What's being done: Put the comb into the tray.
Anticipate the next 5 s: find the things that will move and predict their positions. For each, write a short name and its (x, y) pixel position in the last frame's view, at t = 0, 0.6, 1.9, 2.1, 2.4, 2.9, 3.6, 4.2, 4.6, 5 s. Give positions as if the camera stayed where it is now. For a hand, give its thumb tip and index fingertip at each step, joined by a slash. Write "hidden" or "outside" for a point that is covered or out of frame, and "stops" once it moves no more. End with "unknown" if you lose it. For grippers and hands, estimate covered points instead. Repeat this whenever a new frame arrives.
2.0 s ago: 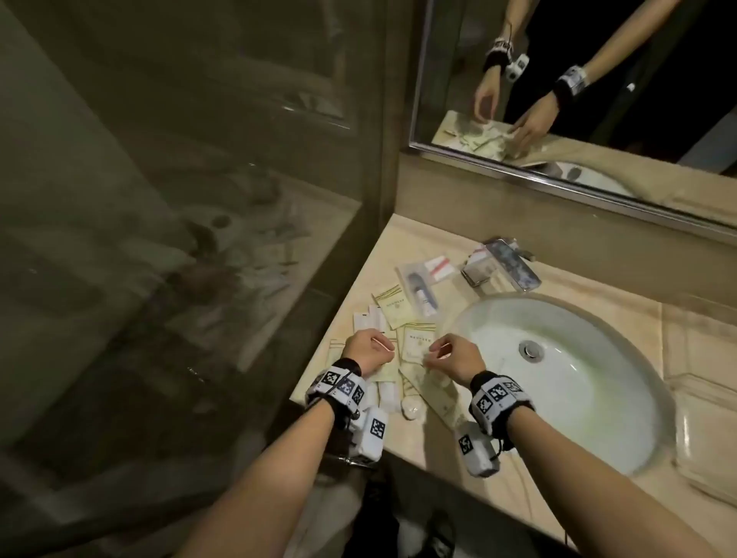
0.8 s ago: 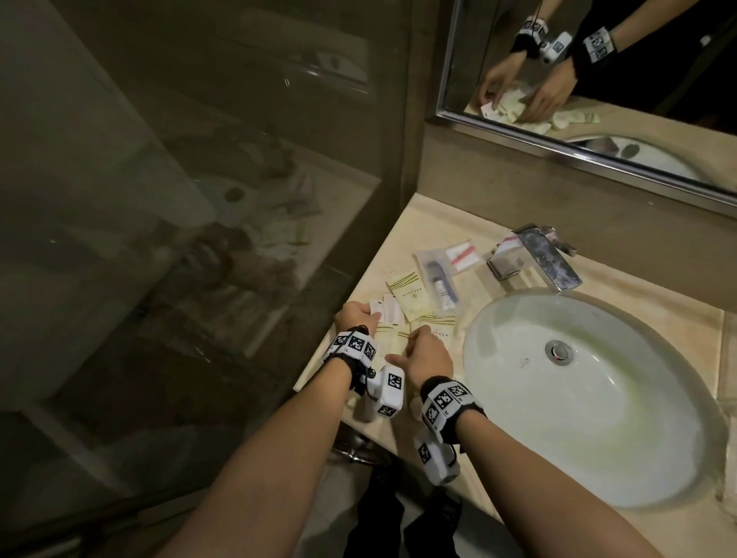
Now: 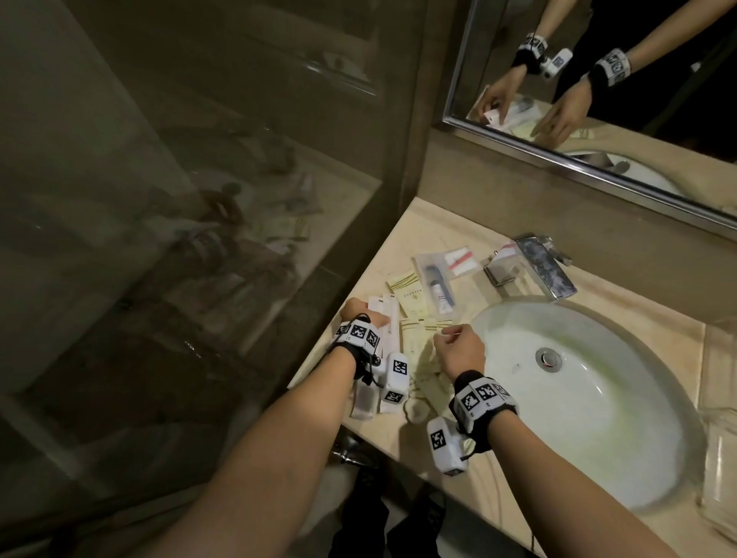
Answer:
long white comb packet: (391, 336) (420, 289) outside outside outside outside stops
long white comb packet: (377, 328) (392, 293) outside outside outside outside outside outside outside outside
left hand: (391, 317)/(375, 313) (413, 274)/(403, 264) outside outside (726, 383)/outside outside outside outside outside (727, 463)/(729, 461)
right hand: (438, 336)/(443, 334) (406, 301)/(411, 296) outside outside outside outside outside outside outside outside

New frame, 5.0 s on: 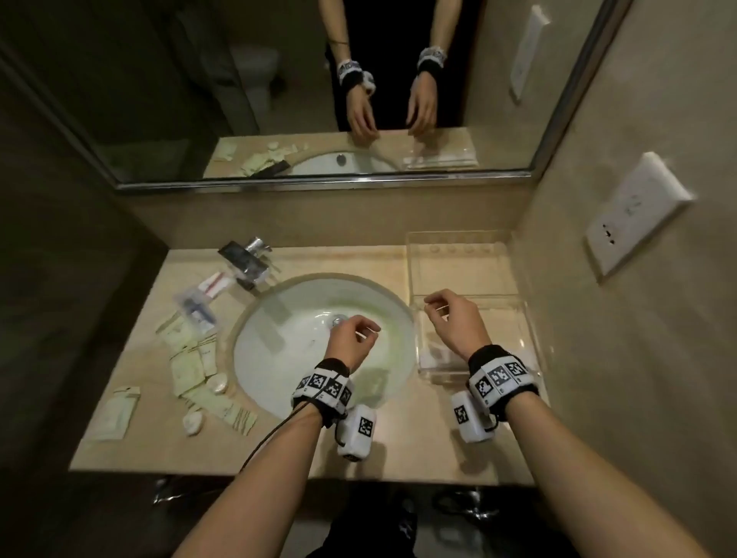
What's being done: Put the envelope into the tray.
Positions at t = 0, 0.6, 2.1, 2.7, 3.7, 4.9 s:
pale yellow envelope: (187, 370) (187, 370) (179, 306) (374, 297) (446, 329) (448, 331)
pale yellow envelope: (116, 413) (116, 413) (138, 329) (337, 303) (397, 310) (413, 311)
left hand: (372, 334)/(377, 332) (173, 406)/(180, 400) (121, 348)/(114, 346) (320, 313)/(317, 306) (388, 311)/(381, 303) (400, 302)/(395, 299)
right hand: (428, 306)/(427, 301) (215, 348)/(217, 346) (177, 311)/(199, 301) (396, 286)/(396, 286) (468, 331)/(471, 330) (466, 322)/(474, 320)

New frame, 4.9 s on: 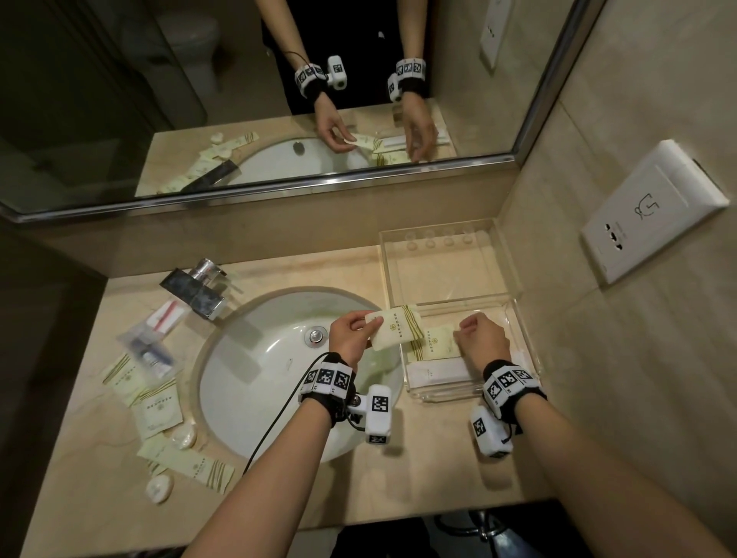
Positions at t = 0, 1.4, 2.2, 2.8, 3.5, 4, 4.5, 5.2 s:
pale yellow envelope: (395, 327) (433, 342) stops
long yellow toothbrush packet: (187, 463) (187, 463) (187, 463) (187, 463) (187, 463) (160, 466) (149, 428) (122, 430)
long yellow toothbrush packet: (157, 467) (157, 467) (157, 467) (157, 467) (157, 467) (157, 467) (147, 435) (95, 439)
left hand: (379, 321)/(373, 316) (417, 342)/(417, 321) (408, 349)/(415, 329) (271, 393)/(276, 384) (130, 478)/(120, 472) (100, 476)/(110, 456) (152, 438)/(123, 441) (83, 470)/(88, 464)
right hand: (454, 331)/(462, 328) (442, 339)/(452, 321) (449, 338)/(455, 319) (316, 347)/(316, 341) (173, 472)/(186, 448) (170, 485)/(181, 463) (169, 426)/(178, 419) (169, 416)/(180, 410)

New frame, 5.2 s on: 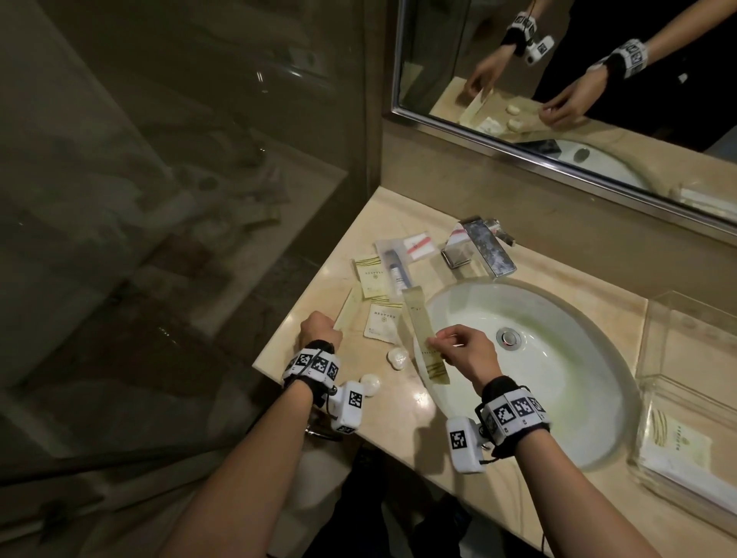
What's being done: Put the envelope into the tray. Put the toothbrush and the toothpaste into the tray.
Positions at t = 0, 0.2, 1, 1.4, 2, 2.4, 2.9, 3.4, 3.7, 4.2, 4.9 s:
long yellow toothbrush packet: (425, 335) (433, 335) outside outside outside outside outside hidden hidden hidden hidden
long yellow toothbrush packet: (346, 314) (338, 313) (606, 339) (654, 381) (662, 376) (702, 391) outside outside (727, 423) (712, 425) (695, 415)
left hand: (338, 334)/(337, 331) (335, 330)/(334, 332) (599, 361)/(593, 346) (650, 393)/(646, 379) (653, 386)/(643, 373) (677, 392)/(683, 384) (728, 408)/(721, 400) (689, 398)/(685, 397) (676, 401)/(683, 407) (669, 416)/(676, 412) (641, 389)/(647, 392)
right hand: (428, 341)/(436, 341) (434, 337)/(440, 337) (699, 396)/(703, 394) outside outside outside outside outside outside outside outside

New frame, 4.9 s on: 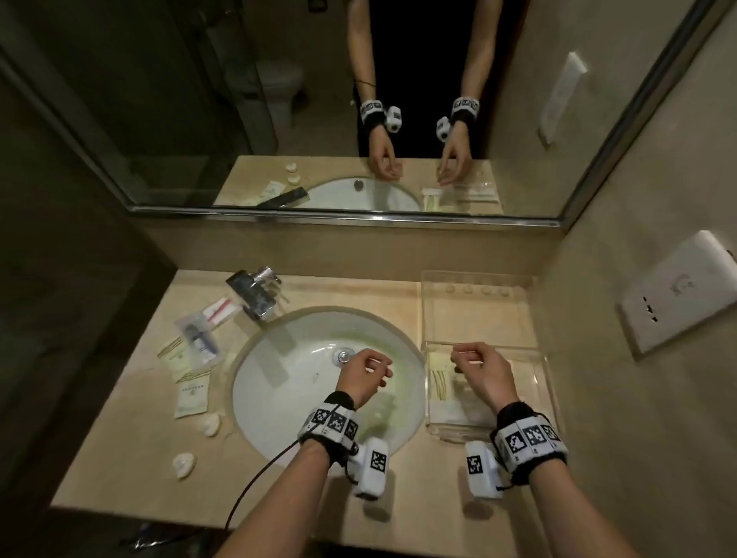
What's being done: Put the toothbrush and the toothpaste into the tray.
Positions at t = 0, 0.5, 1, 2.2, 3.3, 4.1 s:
clear packet with razor and small tube: (198, 338) (198, 338) (198, 338) (208, 311) (214, 311) (230, 297)
small clear packet with red stripe: (220, 312) (220, 312) (220, 312) hidden (228, 282) (187, 307)
left hand: (382, 363)/(389, 363) (236, 428)/(245, 423) (149, 431)/(154, 426) (182, 321)/(178, 313) (228, 313)/(220, 275) (187, 299)/(192, 299)
right hand: (454, 354)/(455, 350) (299, 389)/(300, 387) (203, 383)/(208, 377) (206, 318)/(219, 316) (212, 320)/(225, 322) (229, 311)/(243, 312)

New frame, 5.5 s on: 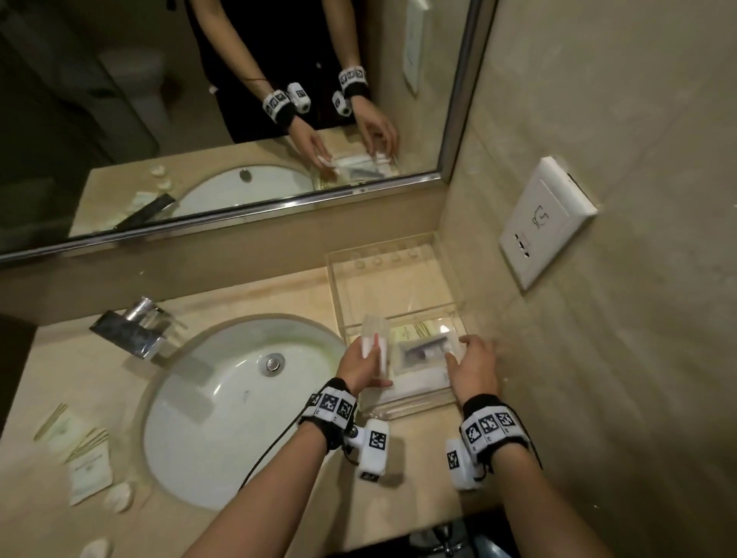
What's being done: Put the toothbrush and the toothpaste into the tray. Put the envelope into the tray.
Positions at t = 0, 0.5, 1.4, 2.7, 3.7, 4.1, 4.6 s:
clear packet with razor and small tube: (424, 351) (422, 354) (446, 359) (446, 359) hidden hidden hidden
small clear packet with red stripe: (374, 345) (387, 344) (435, 352) (435, 352) hidden hidden hidden
square pale yellow sachet: (90, 468) (90, 468) (90, 468) (90, 468) (90, 468) (82, 470) (106, 437)
left hand: (381, 338)/(379, 340) (393, 338)/(396, 343) (406, 358)/(405, 347) (329, 362)/(337, 357) (34, 554)/(37, 542) (2, 516)/(21, 495) (39, 446)/(17, 432)
right hand: (449, 355)/(459, 342) (435, 360)/(435, 340) (453, 358)/(470, 359) (375, 345)/(378, 334) (66, 497)/(93, 471) (59, 486)/(99, 433) (85, 449)/(113, 434)

